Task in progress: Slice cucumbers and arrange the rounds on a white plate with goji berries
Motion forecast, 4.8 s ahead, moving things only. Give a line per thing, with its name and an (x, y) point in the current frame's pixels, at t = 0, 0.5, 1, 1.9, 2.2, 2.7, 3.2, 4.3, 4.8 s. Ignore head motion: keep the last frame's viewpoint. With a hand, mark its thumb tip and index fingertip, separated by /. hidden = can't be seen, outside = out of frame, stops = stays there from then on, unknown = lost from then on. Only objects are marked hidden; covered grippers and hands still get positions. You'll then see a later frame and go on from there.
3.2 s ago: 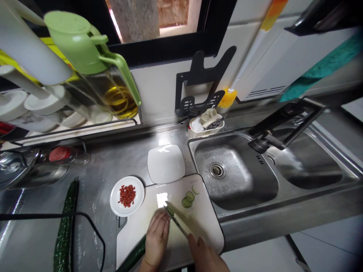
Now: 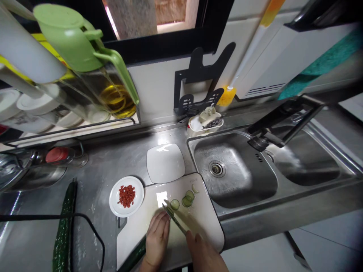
kitchen knife with black handle: (179, 225) (177, 220) (177, 217) hidden hidden (181, 228) (178, 223) (180, 220) (181, 224)
right hand: (202, 246)/(188, 242) (196, 237)/(185, 231) (194, 233)/(183, 225) unknown

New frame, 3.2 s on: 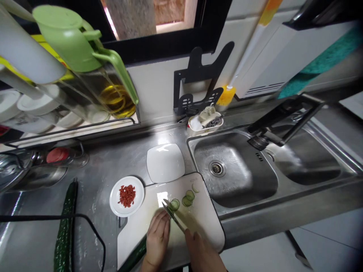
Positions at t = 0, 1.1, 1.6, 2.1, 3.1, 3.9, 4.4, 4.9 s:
kitchen knife with black handle: (179, 223) (181, 220) (181, 224) (182, 228) (178, 221) (177, 215) (183, 218) (187, 217)
long cucumber with a cut end: (142, 247) (142, 248) (142, 247) (142, 247) (142, 247) (142, 245) (118, 244) (116, 248)
left hand: (166, 221)/(171, 215) (166, 221)/(171, 215) (166, 221)/(170, 216) (166, 221)/(170, 216) (166, 221)/(170, 216) (161, 228)/(159, 211) (133, 231)/(133, 217) (137, 230)/(134, 217)

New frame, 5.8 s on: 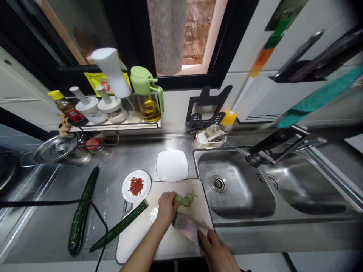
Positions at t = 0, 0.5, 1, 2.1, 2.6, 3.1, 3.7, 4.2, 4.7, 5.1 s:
kitchen knife with black handle: (193, 230) (193, 234) (185, 232) (186, 234) (187, 236) stops
thin cucumber round: (178, 199) (178, 200) (166, 214) (166, 213) (150, 214) stops
thin cucumber round: hidden hidden (174, 202) (174, 202) (174, 202) (174, 202) (178, 199) (177, 201) (168, 217) (167, 216)
left hand: (178, 202)/(178, 197) (176, 202)/(177, 203) (162, 213)/(163, 217) (160, 213)/(162, 217) (143, 218)/(146, 218) (152, 212)/(154, 208) (175, 200)/(177, 197) (174, 204)/(176, 203) (166, 214)/(167, 213) (161, 217)/(166, 214)
right hand: (214, 250)/(197, 232) (214, 257)/(200, 239) (198, 245)/(192, 245) (203, 255)/(194, 242) unknown

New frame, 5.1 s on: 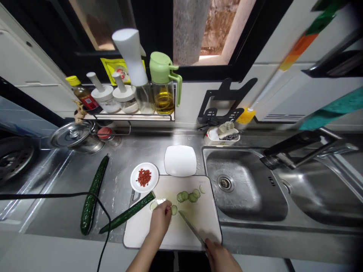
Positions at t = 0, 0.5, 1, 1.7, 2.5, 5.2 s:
kitchen knife with black handle: (195, 232) (190, 225) (188, 223) (191, 225) (194, 229) (195, 230)
thin cucumber round: (174, 210) (174, 209) (173, 209) (175, 209) (154, 206) (153, 206)
thin cucumber round: (180, 197) (180, 197) (180, 197) (180, 197) (180, 197) (174, 208)
left hand: (167, 210)/(172, 208) (167, 210)/(171, 209) (167, 209)/(170, 211) (168, 209)/(171, 210) (149, 210)/(151, 208) (168, 209)/(173, 208)
right hand: (209, 250)/(203, 252) (207, 244)/(197, 242) (208, 243)/(196, 238) (214, 245)/(199, 234) (217, 248)/(203, 240) (213, 247)/(203, 243)

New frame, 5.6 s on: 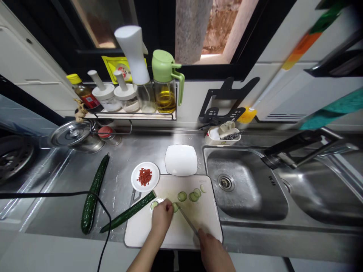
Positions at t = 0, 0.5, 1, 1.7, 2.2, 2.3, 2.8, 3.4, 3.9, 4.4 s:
kitchen knife with black handle: (190, 222) (188, 223) (192, 229) (193, 228) (193, 229) (193, 228) (193, 227) (193, 227) (193, 225) (190, 219)
thin cucumber round: (175, 207) (175, 207) (175, 207) (155, 206) stops
thin cucumber round: (182, 196) (182, 196) (182, 196) (182, 196) (182, 196) (182, 196) (183, 196) (183, 197) (176, 204) (176, 204)
left hand: (169, 206)/(172, 209) (169, 206)/(171, 209) (169, 206)/(172, 209) (150, 208)/(152, 208) (164, 203)/(166, 197) (172, 200)/(176, 194) (180, 198)/(184, 195) (179, 199)/(182, 200) (171, 204)/(173, 208) (170, 203)/(172, 207)
right hand: (208, 242)/(198, 239) (207, 243)/(194, 237) (212, 249)/(197, 235) (213, 247)/(200, 235) (214, 248)/(201, 236) (214, 248)/(201, 237) (213, 250)/(201, 241) (215, 249)/(202, 240) (214, 246)/(202, 240) (208, 237)/(197, 233)

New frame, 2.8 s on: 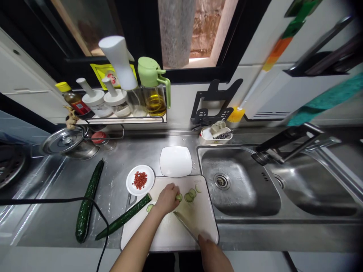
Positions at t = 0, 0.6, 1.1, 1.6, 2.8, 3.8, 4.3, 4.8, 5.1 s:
kitchen knife with black handle: (189, 227) (189, 227) (189, 225) (185, 220) (189, 226) (189, 225) (190, 225) (191, 226) (190, 223)
thin cucumber round: (179, 197) (178, 197) (171, 205) (171, 205) (166, 206) (155, 208) (150, 209) stops
thin cucumber round: hidden hidden (178, 197) (178, 197) (178, 197) (178, 197) (179, 197) (175, 202) (171, 207)
left hand: (175, 199)/(179, 195) (174, 200)/(177, 200) (166, 205)/(168, 210) (165, 204)/(168, 208) (161, 207)/(164, 211) (161, 204)/(162, 199) (176, 197)/(178, 195) (170, 200)/(173, 203) (165, 207)/(168, 211)
right hand: (209, 248)/(197, 241) (210, 247)/(198, 240) (209, 244)/(198, 240) (203, 235)/(193, 233) (212, 245)/(198, 236) (211, 245)/(198, 236) (211, 247)/(198, 237) (212, 246)/(199, 240) (209, 243)/(198, 237)

